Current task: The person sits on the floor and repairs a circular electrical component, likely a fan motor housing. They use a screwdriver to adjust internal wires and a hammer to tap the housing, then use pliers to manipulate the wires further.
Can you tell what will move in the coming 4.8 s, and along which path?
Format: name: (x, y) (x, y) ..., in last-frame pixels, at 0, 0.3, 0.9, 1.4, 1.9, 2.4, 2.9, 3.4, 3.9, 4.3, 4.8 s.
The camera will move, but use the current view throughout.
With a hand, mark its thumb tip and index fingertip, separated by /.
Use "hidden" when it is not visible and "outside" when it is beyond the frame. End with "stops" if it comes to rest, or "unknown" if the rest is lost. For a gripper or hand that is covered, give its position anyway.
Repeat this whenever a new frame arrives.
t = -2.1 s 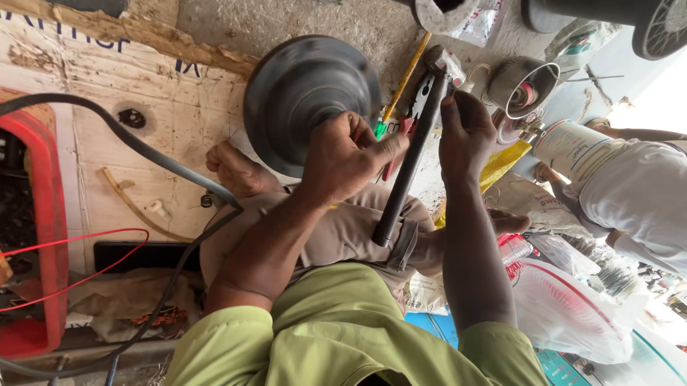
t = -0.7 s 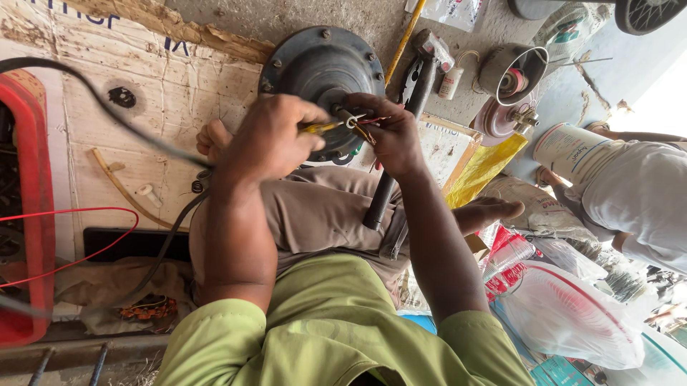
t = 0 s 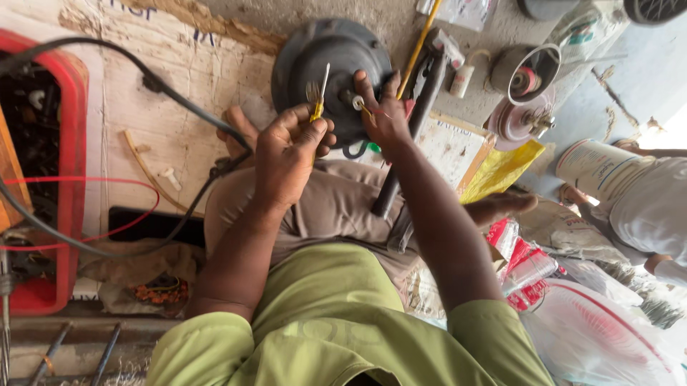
round dark grey fan motor housing: (332, 84) (327, 74) (327, 72) (327, 74) (326, 77) (330, 75) (312, 78) (298, 71) (321, 72) (330, 104) (329, 101)
hammer with dark handle: (415, 123) (415, 123) (415, 123) (415, 123) (409, 129) (429, 186) (436, 204) (449, 169) (428, 99) stops
small yellow screwdriver: (319, 107) (339, 138) (334, 123) (344, 109) (343, 134) (349, 144) (342, 146) (335, 140) (353, 156) (368, 173) (353, 180)
left hand: (323, 123)/(325, 111) (337, 154)/(340, 145) (340, 138)/(337, 124) (355, 115)/(338, 96) (366, 76)/(368, 82) (361, 74)/(345, 103) (358, 73)/(346, 95) (341, 65)/(329, 93) (384, 101)/(356, 113) (377, 130)/(361, 131) (372, 129)/(361, 126)
right hand: (359, 71)/(388, 76) (363, 79)/(324, 104) (362, 71)/(324, 106) (366, 109)/(357, 106) (413, 92)/(426, 92) (444, 143)/(427, 145) (450, 143)/(441, 160) (456, 130)/(441, 142) (439, 106)/(420, 110) (402, 88)/(386, 114) (399, 73)/(386, 102)

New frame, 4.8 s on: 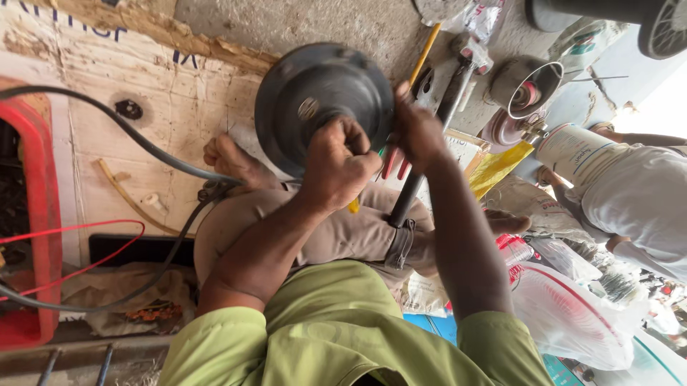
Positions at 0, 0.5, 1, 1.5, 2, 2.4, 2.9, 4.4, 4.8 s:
round dark grey fan motor housing: (324, 112) (326, 125) (297, 79) (338, 123) (321, 114) (332, 103) (322, 101) (322, 119) (321, 115)
small yellow screwdriver: (353, 204) (333, 202) (328, 177) (324, 225) (334, 205) (359, 199) (354, 199) (365, 205) (370, 182)
left hand: (373, 150)/(361, 148) (380, 147)/(360, 149) (344, 115)/(320, 124) (387, 169)/(374, 173) (377, 147)/(358, 150) (374, 149)/(356, 156) (370, 141)/(352, 146) (384, 157)/(362, 166) (370, 146)/(348, 157)
right hand: (399, 81)/(382, 106) (366, 60)/(356, 83) (333, 163)/(330, 147) (376, 56)/(377, 57) (371, 68)/(362, 85) (461, 75)/(479, 77) (435, 79)/(459, 72) (390, 79)/(376, 85) (368, 65)/(357, 78)

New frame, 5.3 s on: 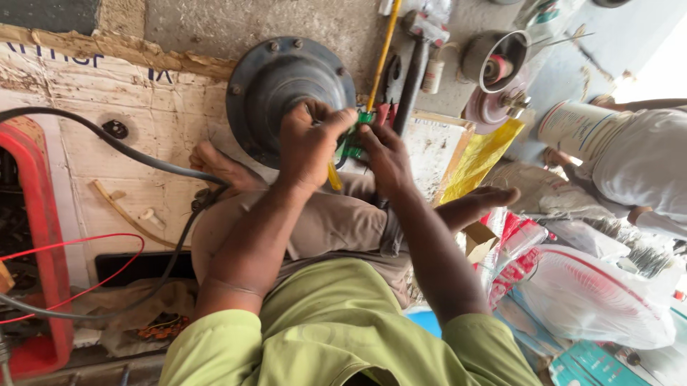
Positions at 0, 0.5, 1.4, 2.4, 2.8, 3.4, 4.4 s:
small yellow screwdriver: (333, 175) (444, 128) (417, 137) stops
long screwdriver with green handle and yellow shaft: (377, 77) (377, 77) (374, 73) (586, 181) (540, 159) (528, 157) (522, 137)
left hand: (348, 113)/(334, 124) (280, 102)/(279, 93) (292, 116)/(248, 53) (310, 112)/(269, 42) stops
right hand: (363, 127)/(357, 124) (410, 122)/(401, 115) (330, 136)/(343, 108) (592, 145)/(657, 126) (538, 124)/(629, 102) (500, 121)/(622, 97) (517, 107)/(621, 88)

